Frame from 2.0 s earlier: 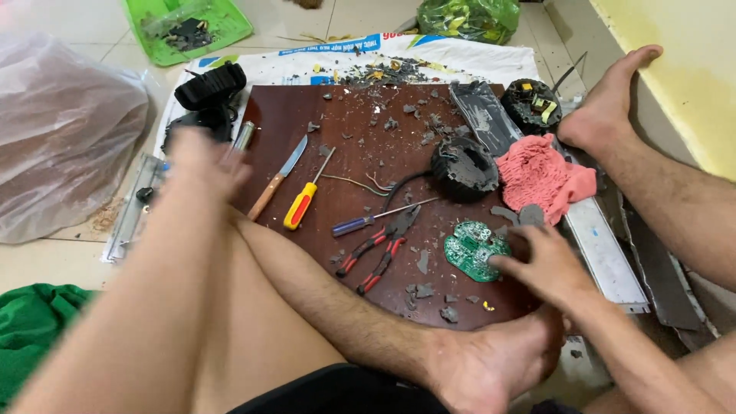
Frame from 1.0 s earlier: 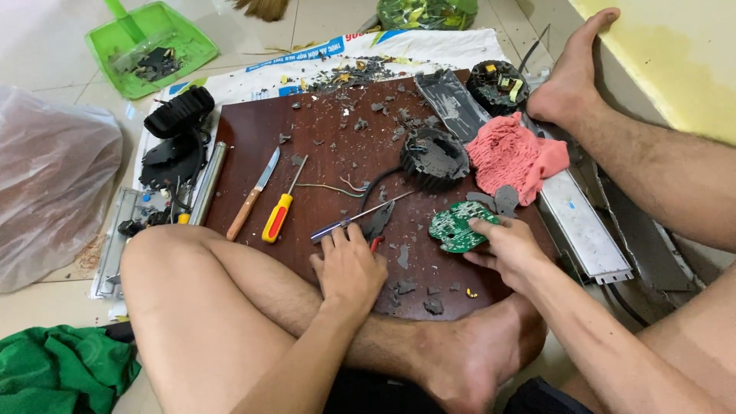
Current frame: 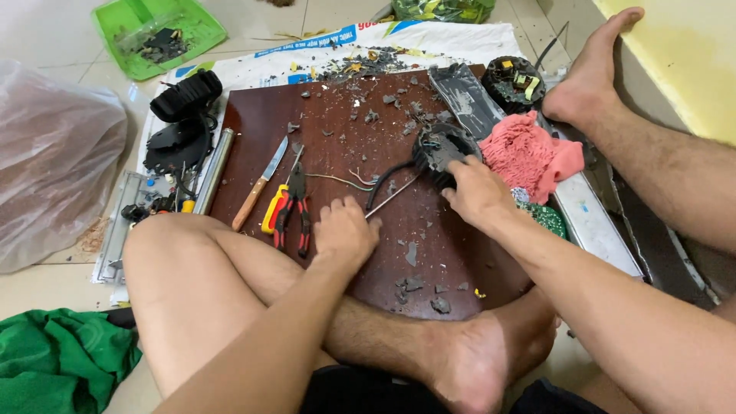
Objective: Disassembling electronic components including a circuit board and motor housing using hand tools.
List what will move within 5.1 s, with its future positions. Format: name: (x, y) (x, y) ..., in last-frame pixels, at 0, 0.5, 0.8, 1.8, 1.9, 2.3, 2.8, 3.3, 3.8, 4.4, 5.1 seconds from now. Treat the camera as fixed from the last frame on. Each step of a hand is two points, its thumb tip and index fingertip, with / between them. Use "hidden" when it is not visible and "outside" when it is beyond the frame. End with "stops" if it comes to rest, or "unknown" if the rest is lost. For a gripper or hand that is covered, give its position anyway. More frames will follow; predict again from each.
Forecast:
round green circuit board: (545, 222) (545, 222) (545, 222) (545, 222) (545, 222) (545, 222) (545, 222) (514, 213) (522, 213) (541, 191) (550, 183)
blue-handled screwdriver: (375, 210) (352, 209) (340, 211) (318, 220) stops
round black housing with cable: (446, 154) (496, 159) (581, 128) (591, 178) stops
pink cloth: (530, 155) (530, 155) (530, 155) (530, 155) (530, 155) (511, 145) (539, 65) (464, 314) (439, 159) (415, 151) (454, 113)
left hand: (375, 222)/(348, 203) (356, 218)/(342, 214) (344, 218)/(328, 217) (374, 241)/(366, 226) (376, 245)/(369, 229) (371, 241)/(361, 225) (444, 213)/(389, 130) (429, 319)/(449, 285) (402, 211)/(395, 165) (395, 195)/(377, 168) (418, 143)/(422, 120)
right hand: (446, 193)/(452, 169) (498, 201)/(515, 187) (551, 177)/(580, 171) (501, 197)/(515, 184) (484, 195)/(496, 184) (524, 125)/(517, 125) (557, 39)/(516, 30) (494, 237)/(500, 231) (498, 250)/(514, 221) (541, 207)/(551, 209) (571, 190)/(574, 180)

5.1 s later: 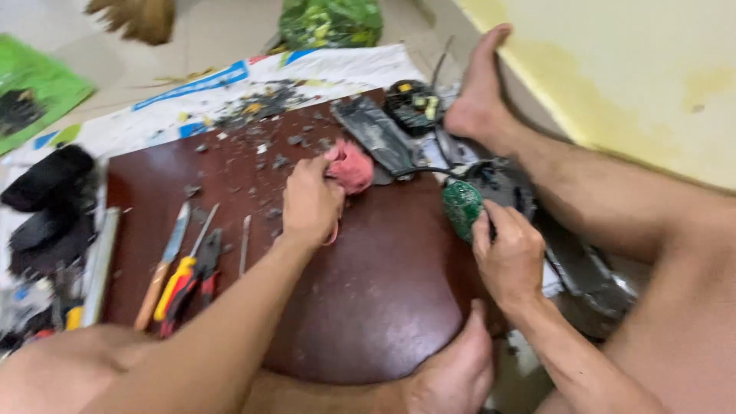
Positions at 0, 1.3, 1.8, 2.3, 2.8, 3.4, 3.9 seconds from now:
round green circuit board: (462, 208) (447, 229) (451, 229) (457, 222) stops
pink cloth: (350, 168) (287, 178) (349, 201) (333, 227) (321, 245) stops
left hand: (330, 182)/(329, 158) (292, 183)/(285, 163) (358, 222)/(367, 201) (346, 263)/(339, 243) (353, 224)/(349, 211) (369, 236)/(368, 231) (359, 241)/(358, 240)
right hand: (483, 212)/(483, 201) (439, 260)/(447, 239) (441, 256)/(449, 237) (341, 184)/(339, 172) (367, 202)/(368, 214) (372, 221)/(376, 239) (370, 235)/(357, 237)

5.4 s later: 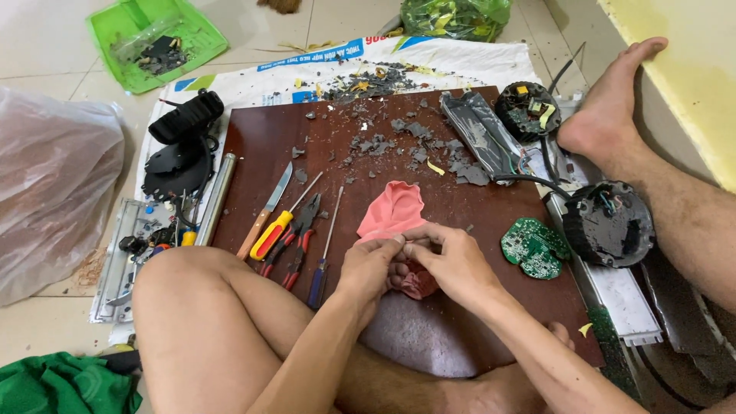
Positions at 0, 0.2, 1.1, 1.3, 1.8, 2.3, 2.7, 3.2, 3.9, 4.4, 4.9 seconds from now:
round green circuit board: (535, 248) (535, 248) (535, 248) (535, 248) (524, 239) (525, 242) (527, 244) (465, 264) (437, 303) (407, 315) (424, 327)
pink cloth: (396, 228) (396, 228) (396, 228) (401, 238) (438, 163) (423, 231) (352, 122) (269, 199) stops
left hand: (399, 239)/(406, 248) (398, 239)/(405, 247) (310, 194)/(316, 196) (431, 304)/(416, 234) (436, 181)/(437, 170) (416, 262)/(439, 233) (353, 142)/(332, 116) (410, 301)/(385, 267) (422, 343)/(417, 319) (381, 295)/(378, 292) (405, 307)/(410, 293)
right hand: (412, 248)/(408, 240) (418, 244)/(411, 240) (440, 239)/(436, 235) (459, 236)/(457, 233) (511, 241)/(510, 236) (508, 263)/(509, 254) (496, 280)/(518, 248) (498, 263)/(489, 259) (465, 303)/(471, 288) (461, 303)/(461, 291) (451, 313)/(454, 299)

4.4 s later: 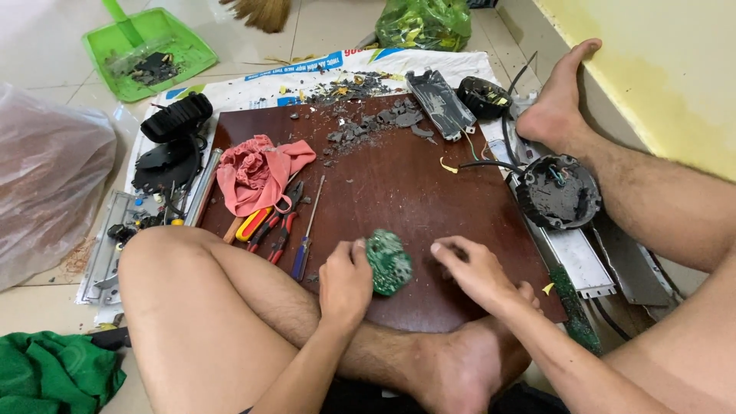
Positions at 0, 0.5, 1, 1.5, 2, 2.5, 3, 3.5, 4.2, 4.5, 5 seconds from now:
round green circuit board: (386, 262) (403, 273) (409, 261) (447, 174) (485, 144) (506, 136) stops
round black housing with cable: (558, 192) (558, 192) (558, 192) (558, 192) (558, 192) (554, 183) (489, 176) (423, 217) (433, 228) (438, 227) (435, 217)
left hand: (361, 243)/(360, 246) (385, 256)/(390, 248) (389, 253)/(393, 261) (368, 247)/(375, 245) (367, 247)/(374, 245) (369, 248)/(374, 244) (355, 247)/(345, 243) (328, 232)/(309, 220) (388, 254)/(382, 245) (403, 250)/(392, 235) (419, 259)/(420, 255)
right hand: (435, 247)/(437, 244) (427, 259)/(430, 254) (434, 247)/(428, 256) (475, 175)/(471, 181) (502, 149)/(497, 149) (518, 200)/(550, 182) (483, 220)/(486, 200) (431, 259)/(448, 215) (418, 265)/(473, 199) (420, 261)/(471, 203) (428, 246)/(467, 201)

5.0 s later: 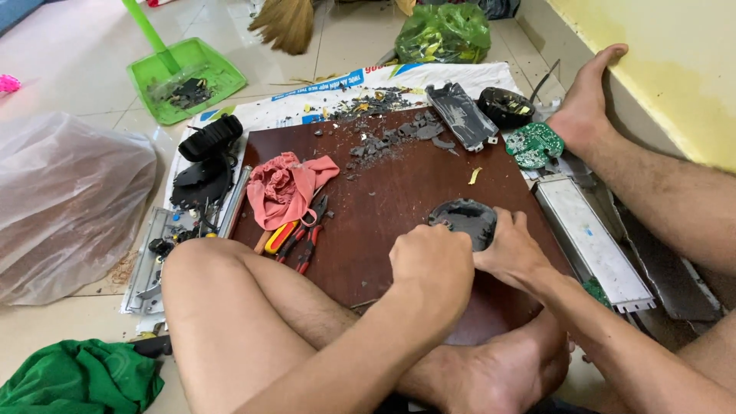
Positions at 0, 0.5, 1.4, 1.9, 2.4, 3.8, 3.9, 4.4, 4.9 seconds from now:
blue-handled screwdriver: hidden (436, 259) (440, 240) (450, 260) (451, 260) (437, 250) (425, 251) (427, 262) (426, 263)
round black housing with cable: (462, 227) (476, 228) (473, 239) (476, 251) (476, 251) (474, 250) (473, 252) (470, 252) (473, 242)
flat gray potting fragment: hidden hidden hidden hidden hidden (514, 203) (495, 197) stops
left hand: (447, 269)/(448, 265) (429, 284)/(430, 264) (431, 247)/(442, 238) (441, 274)/(447, 259) (443, 278)/(449, 262) (426, 256)/(430, 248) (406, 256)/(418, 248) (404, 263)/(407, 253) (413, 279)/(416, 275)
right hand: (456, 256)/(495, 210) (496, 192)/(507, 190) (504, 212)/(500, 230) (503, 224)/(512, 217) (487, 259)/(481, 221) (474, 285)/(525, 224) (471, 289)/(516, 219) (494, 255)/(494, 213) (504, 248)/(500, 208)

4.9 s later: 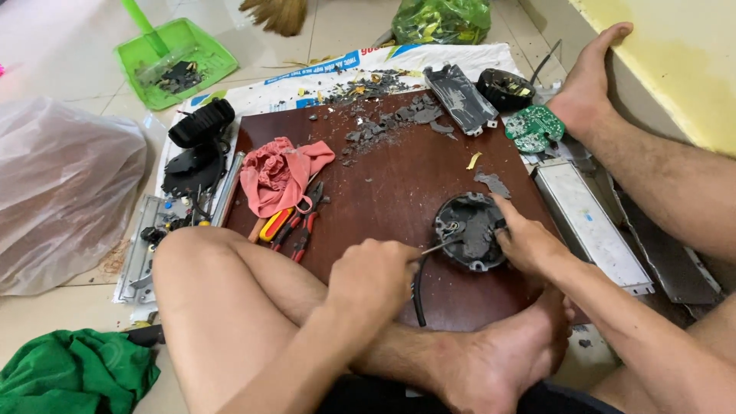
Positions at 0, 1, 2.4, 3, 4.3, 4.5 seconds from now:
blue-handled screwdriver: (423, 253) hidden (465, 239) hidden hidden hidden
round black housing with cable: (471, 231) (474, 202) (467, 211) (451, 225) (458, 211) (455, 214)
left hand: (410, 269)/(413, 265) (460, 250)/(457, 255) (467, 248)/(470, 251) (452, 281)/(448, 279) (451, 244)/(446, 241) (450, 258)/(444, 246)
right hand: (503, 237)/(498, 197) (472, 238)/(513, 184) (472, 255)/(498, 187) (451, 260)/(485, 217) (452, 247)/(497, 196) (451, 245)/(496, 195)

